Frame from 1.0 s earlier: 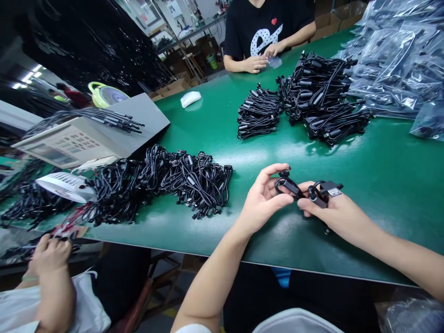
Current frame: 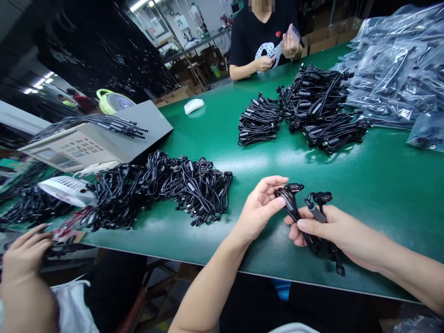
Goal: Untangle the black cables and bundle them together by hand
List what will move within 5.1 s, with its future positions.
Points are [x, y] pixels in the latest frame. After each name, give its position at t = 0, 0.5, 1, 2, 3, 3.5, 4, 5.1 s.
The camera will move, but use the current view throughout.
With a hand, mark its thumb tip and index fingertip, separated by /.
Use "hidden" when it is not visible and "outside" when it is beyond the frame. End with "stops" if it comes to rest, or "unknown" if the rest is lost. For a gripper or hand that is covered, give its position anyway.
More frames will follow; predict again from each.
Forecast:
bunch of coiled black cables: [316, 222] [315, 220] [327, 197] [332, 189] [328, 191] [322, 202] [325, 197] [320, 198]
coiled black USB cable: hidden hidden hidden hidden hidden hidden [180, 191] [288, 216]
left hand: [285, 200]/[284, 180] [292, 206]/[287, 181] [295, 204]/[291, 180] [306, 205]/[315, 211] [308, 207]/[316, 217] [242, 198]/[232, 185] [185, 204]/[185, 193] [302, 197]/[299, 183]
right hand: [294, 218]/[288, 223] [294, 220]/[291, 227] [309, 190]/[303, 189] [314, 181]/[307, 177] [311, 181]/[310, 180] [304, 207]/[300, 197] [299, 207]/[294, 202] [299, 202]/[302, 206]

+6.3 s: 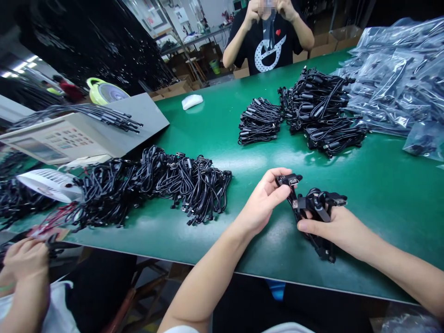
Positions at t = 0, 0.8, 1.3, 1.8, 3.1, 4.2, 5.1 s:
bunch of coiled black cables: [321, 215] [320, 222] [352, 191] [346, 193] [318, 211] [320, 221] [317, 220]
coiled black USB cable: [293, 196] [303, 225] [335, 194] [332, 195] hidden hidden hidden
coiled black USB cable: hidden hidden hidden hidden [213, 184] [293, 208] [291, 204]
left hand: [291, 186]/[290, 174] [297, 192]/[306, 185] [324, 218]/[320, 212] [322, 217]/[316, 214] [212, 192]/[205, 177] [285, 199]/[278, 191] [279, 184]/[280, 187]
right hand: [296, 225]/[310, 224] [293, 216]/[297, 217] [333, 173]/[332, 165] [326, 177]/[333, 180] [295, 219]/[295, 208] [301, 223]/[300, 221] [296, 218]/[296, 217]

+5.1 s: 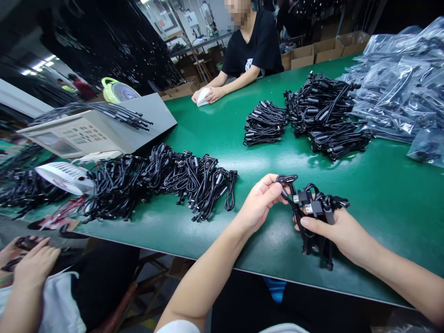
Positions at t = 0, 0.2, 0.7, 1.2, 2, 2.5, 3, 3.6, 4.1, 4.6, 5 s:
bunch of coiled black cables: [319, 220] [317, 219] [317, 217] [358, 195] [344, 196] [345, 198] [346, 198] [328, 200] [276, 173] [248, 116] [227, 117]
coiled black USB cable: [294, 203] [294, 203] [296, 214] [327, 187] [322, 189] [321, 191] [323, 193] [317, 194] [296, 170] hidden hidden
left hand: [283, 184]/[284, 187] [283, 184]/[285, 187] [288, 188]/[288, 191] [321, 234]/[317, 221] [327, 235]/[318, 223] [327, 234]/[317, 225] [323, 232]/[316, 226] [328, 245]/[322, 234] [311, 218]/[306, 209] [318, 226]/[318, 220] [332, 242]/[333, 235]
right hand: [299, 218]/[298, 217] [299, 218]/[298, 217] [300, 213]/[295, 204] [326, 183]/[332, 184] [324, 182]/[329, 185] [321, 185]/[327, 187] [320, 185]/[326, 189] [317, 188]/[319, 187] [293, 167]/[296, 161] [251, 120]/[260, 96] [253, 144]/[253, 111]

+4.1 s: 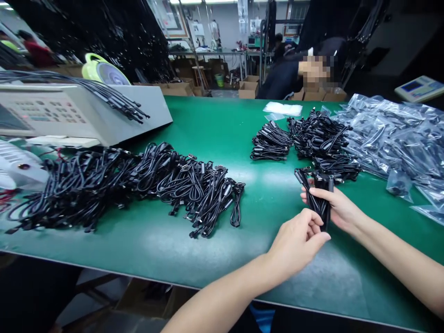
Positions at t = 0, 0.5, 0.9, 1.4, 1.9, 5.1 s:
bunch of coiled black cables: [319, 196] [274, 136] [269, 130] stops
left hand: [330, 240]/[324, 230] [336, 248]/[334, 241] [350, 265]/[344, 257] unknown
right hand: [307, 189]/[307, 183] [262, 137]/[273, 118] [259, 159]/[265, 129] [256, 147]/[260, 120] unknown

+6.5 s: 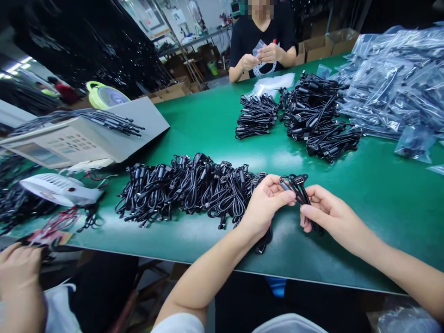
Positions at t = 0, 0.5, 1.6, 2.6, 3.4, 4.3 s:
coiled black USB cable: [302, 196] [306, 201] [308, 212] [337, 189] [341, 196] [329, 198]
left hand: [299, 193]/[286, 186] [300, 196]/[290, 186] [302, 198]/[301, 183] [324, 235]/[309, 199] [315, 212]/[321, 226] [310, 208]/[315, 220]
right hand: [299, 206]/[298, 206] [302, 202]/[303, 217] [296, 207]/[299, 219] [322, 182]/[322, 190] [323, 176]/[332, 188] [312, 179]/[324, 192]

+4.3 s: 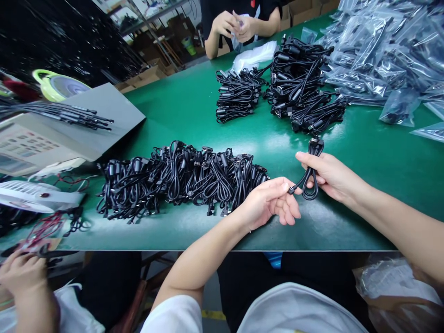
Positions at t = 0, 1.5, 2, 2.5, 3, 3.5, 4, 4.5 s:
coiled black USB cable: [312, 170] hidden hidden [192, 303] [228, 311] [229, 311] [227, 304] [229, 295]

